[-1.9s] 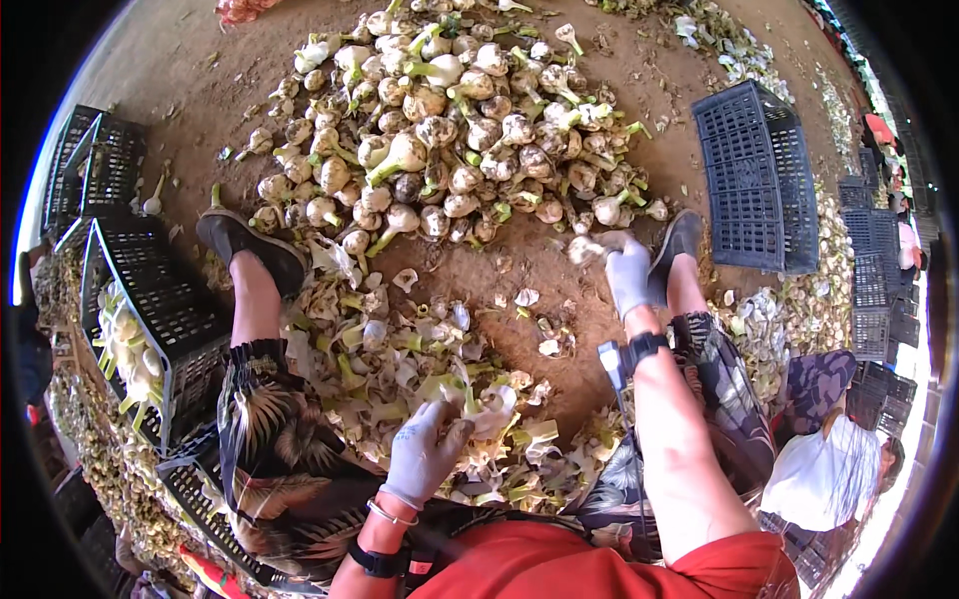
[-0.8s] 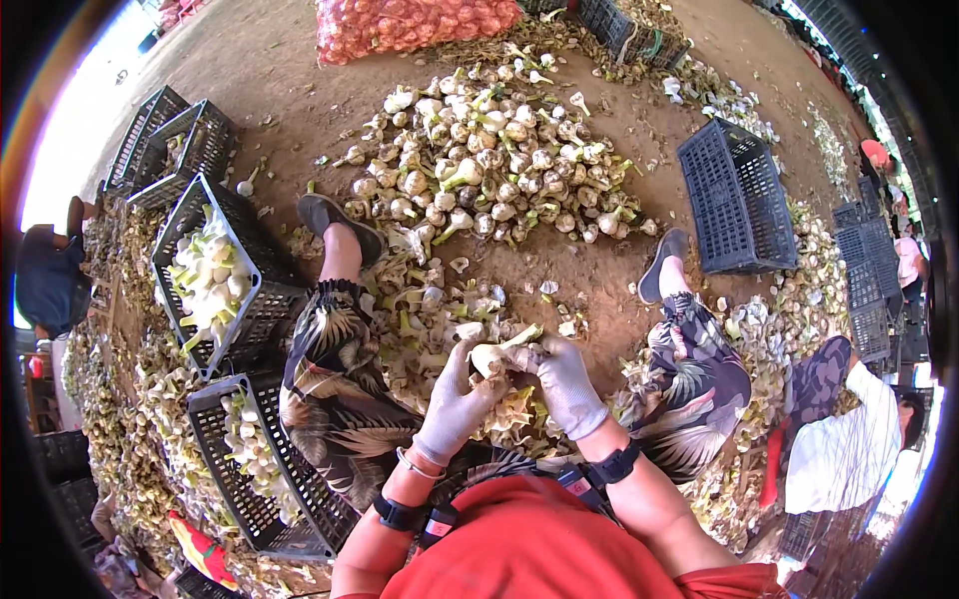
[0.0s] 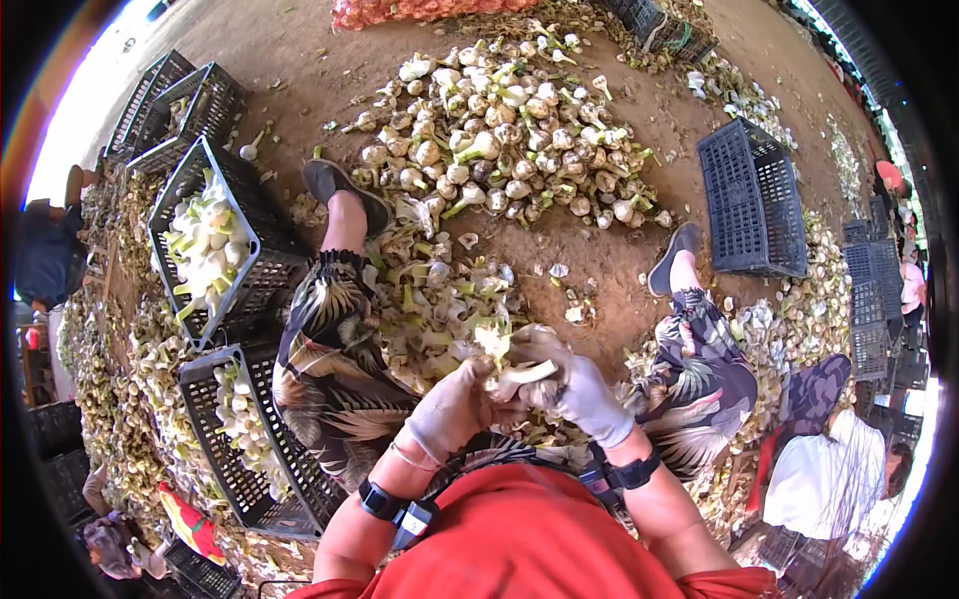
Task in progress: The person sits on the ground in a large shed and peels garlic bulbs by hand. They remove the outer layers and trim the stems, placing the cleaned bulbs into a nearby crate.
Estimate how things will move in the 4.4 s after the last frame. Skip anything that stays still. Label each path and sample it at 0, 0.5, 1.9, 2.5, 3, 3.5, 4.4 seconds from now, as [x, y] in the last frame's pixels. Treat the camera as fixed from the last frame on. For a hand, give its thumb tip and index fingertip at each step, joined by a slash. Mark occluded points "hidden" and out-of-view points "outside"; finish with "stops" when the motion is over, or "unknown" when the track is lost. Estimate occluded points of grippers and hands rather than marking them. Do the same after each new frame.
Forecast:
garlic bulb: [506, 380] [565, 343] [551, 354] [382, 346] hidden hidden hidden
garlic bulb: [623, 211] [623, 211] [623, 211] [623, 211] [628, 217] [554, 285] [502, 361]
left hand: [486, 356]/[520, 359] [499, 435]/[474, 433] [505, 395]/[520, 398] [405, 357]/[367, 311] [355, 335]/[334, 296] [539, 322]/[518, 274] [472, 339]/[496, 326]
right hand: [523, 391]/[519, 351] [594, 320]/[579, 319] [574, 321]/[552, 329] [526, 326]/[515, 332] [636, 204]/[650, 198] [566, 281]/[561, 270] [524, 361]/[511, 340]

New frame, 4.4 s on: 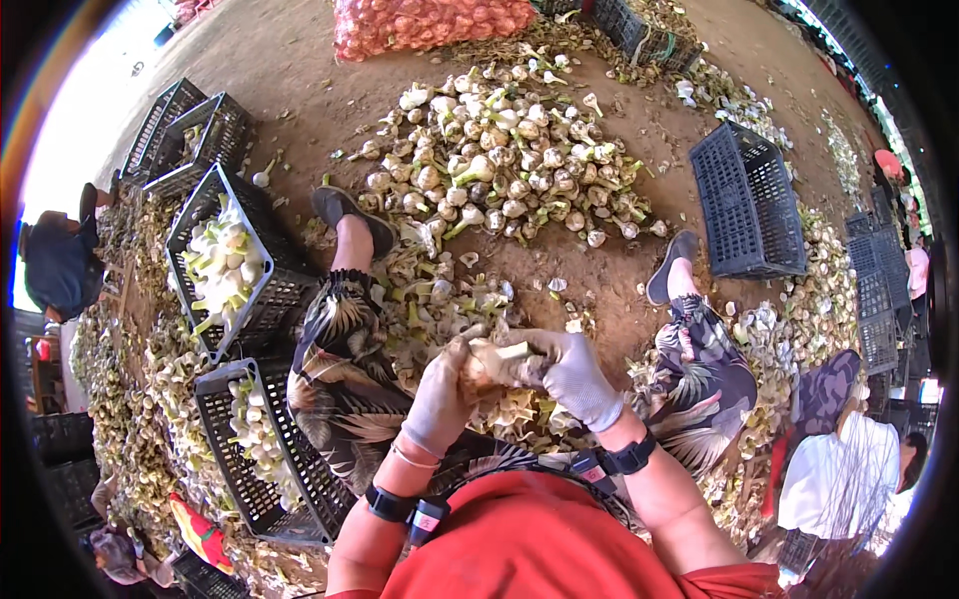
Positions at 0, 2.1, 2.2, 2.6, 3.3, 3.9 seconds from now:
garlic bulb: [491, 364] [315, 324] [283, 338] [226, 349] hidden hidden
garlic bulb: [595, 238] [595, 238] [595, 238] [595, 238] [491, 325] [499, 346]
left hand: [464, 345]/[488, 334] [338, 354]/[308, 327] [307, 358]/[278, 335] [257, 384]/[239, 370] [482, 335]/[473, 315] [488, 362]/[480, 328]
right hand: [514, 365]/[502, 345] [527, 288]/[515, 279] [540, 277]/[529, 267] [601, 270]/[598, 256] [523, 318]/[518, 297] [512, 355]/[502, 342]

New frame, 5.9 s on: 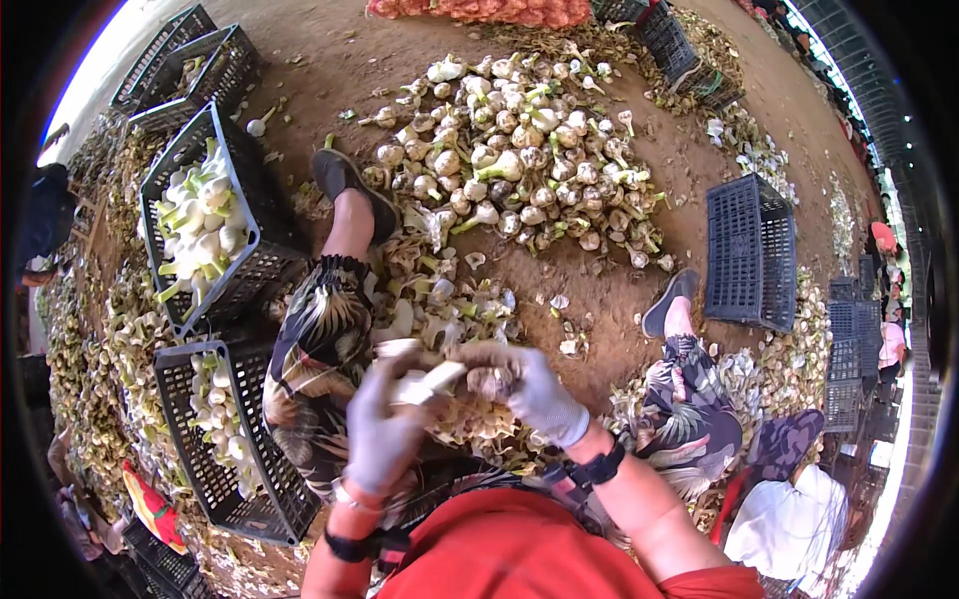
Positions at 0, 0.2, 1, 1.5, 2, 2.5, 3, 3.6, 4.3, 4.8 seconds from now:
garlic bulb: [415, 389] [181, 380] hidden hidden hidden hidden hidden hidden hidden hidden
garlic bulb: hidden hidden [484, 323] [500, 372] [506, 377] [515, 425] [516, 395] [522, 384] [544, 377] [473, 398]
left hand: [433, 398]/[418, 350] [196, 396]/[180, 376] [491, 324]/[489, 301] [509, 391]/[496, 351] [510, 398]/[500, 354] [510, 398]/[529, 414] [478, 387]/[480, 392] [506, 412]/[487, 411] [462, 387]/[469, 355] [486, 410]/[488, 392]
right hand: [471, 381]/[459, 358] [541, 253]/[540, 237] [514, 332]/[506, 298] [522, 361]/[512, 352] [529, 368]/[520, 358] [529, 391]/[523, 363] [549, 379]/[543, 368] [563, 374]/[551, 368] [577, 373]/[568, 363] [520, 382]/[512, 373]

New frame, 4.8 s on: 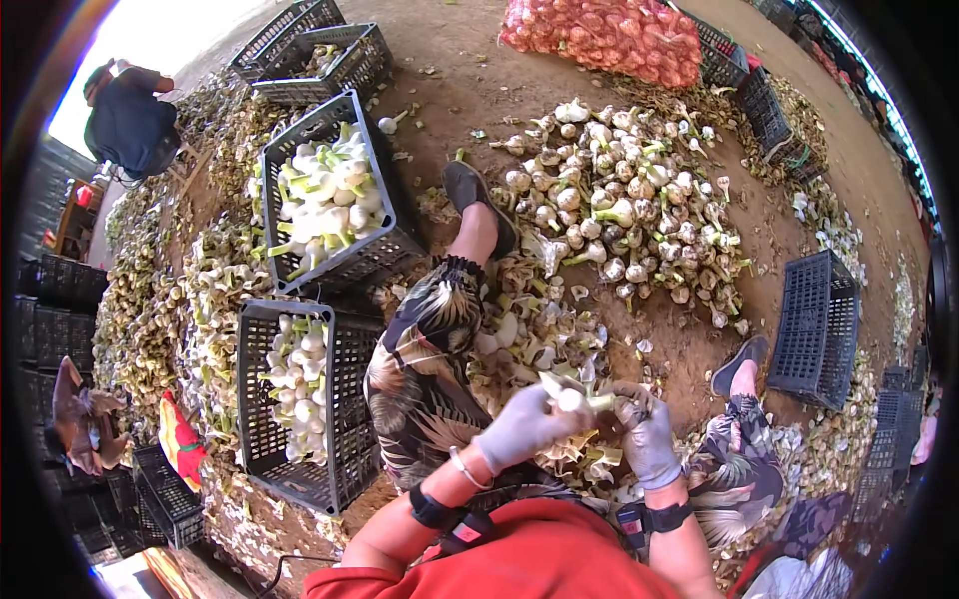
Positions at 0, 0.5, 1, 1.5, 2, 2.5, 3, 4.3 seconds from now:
garlic bulb: [571, 404] [409, 218] hidden hidden hidden hidden hidden hidden
garlic bulb: [635, 273] [635, 273] [638, 274] [573, 355] [577, 378] [578, 416] [585, 393] [589, 427]
left hand: [585, 414]/[585, 402] [488, 271]/[499, 260] [567, 363]/[570, 352] [577, 365]/[574, 340] [572, 380]/[577, 349] [570, 401]/[582, 424] [578, 410]/[576, 387] [582, 401]/[588, 401]
right hand: [613, 398]/[606, 391] [636, 356]/[634, 354] [634, 294]/[630, 276] [609, 367]/[601, 362] [595, 386]/[590, 369] [602, 406]/[598, 389] [600, 403]/[594, 381] [611, 416]/[607, 403]

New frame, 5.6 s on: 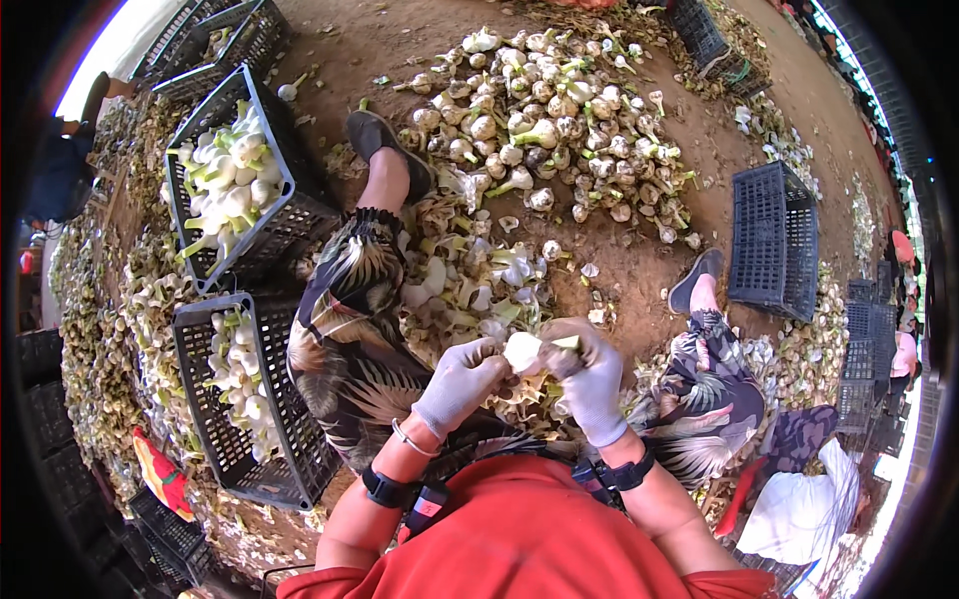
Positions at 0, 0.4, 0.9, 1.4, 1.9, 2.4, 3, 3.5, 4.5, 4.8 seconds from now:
garlic bulb: [523, 352] [542, 342] [204, 384] hidden hidden hidden hidden hidden hidden hidden
garlic bulb: [551, 250] [551, 250] [551, 250] [558, 261] [534, 304] [533, 313] [493, 331] [503, 368] [502, 357] [196, 377]
left hand: [505, 363]/[513, 370] [498, 348]/[492, 334] [213, 383]/[204, 366] [513, 314]/[504, 289] [524, 314]/[512, 279] [523, 339]/[500, 297] [485, 339]/[490, 309] [485, 343]/[513, 361] [513, 385]/[496, 331] [207, 367]/[192, 349]
right hand: [544, 351]/[547, 336] [582, 322]/[557, 325] [571, 296]/[565, 297] [561, 268]/[558, 248] [553, 308]/[541, 286] [542, 312]/[539, 309] [511, 341]/[502, 321] [531, 353]/[510, 329] [532, 333]/[520, 327] [572, 290]/[566, 289]

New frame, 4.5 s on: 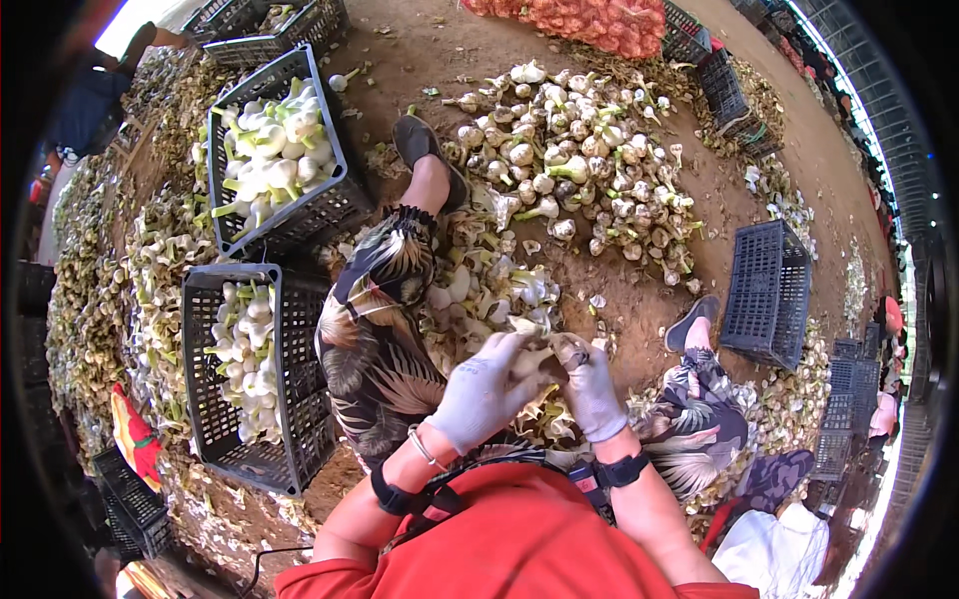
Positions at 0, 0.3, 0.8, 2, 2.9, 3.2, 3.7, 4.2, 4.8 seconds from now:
garlic bulb: [526, 362] [217, 328] hidden hidden hidden hidden hidden hidden hidden
garlic bulb: [562, 229] [562, 229] [562, 229] [564, 234] [546, 327] [548, 356] [566, 366] [587, 345] [559, 344]
left hand: [539, 385]/[530, 334] [235, 319]/[222, 297] [447, 344]/[430, 343] [480, 302]/[480, 297] [530, 337]/[526, 297] [511, 325]/[535, 341] [532, 333]/[544, 339] [532, 378]/[527, 351] [551, 361]/[547, 327]
right hand: [557, 344]/[544, 337] [585, 317]/[579, 315] [499, 232]/[508, 210] [548, 250]/[556, 235] [554, 342]/[546, 327] [551, 362]/[542, 341] [565, 370]/[561, 351] [604, 338]/[597, 336] [570, 351]/[560, 353]

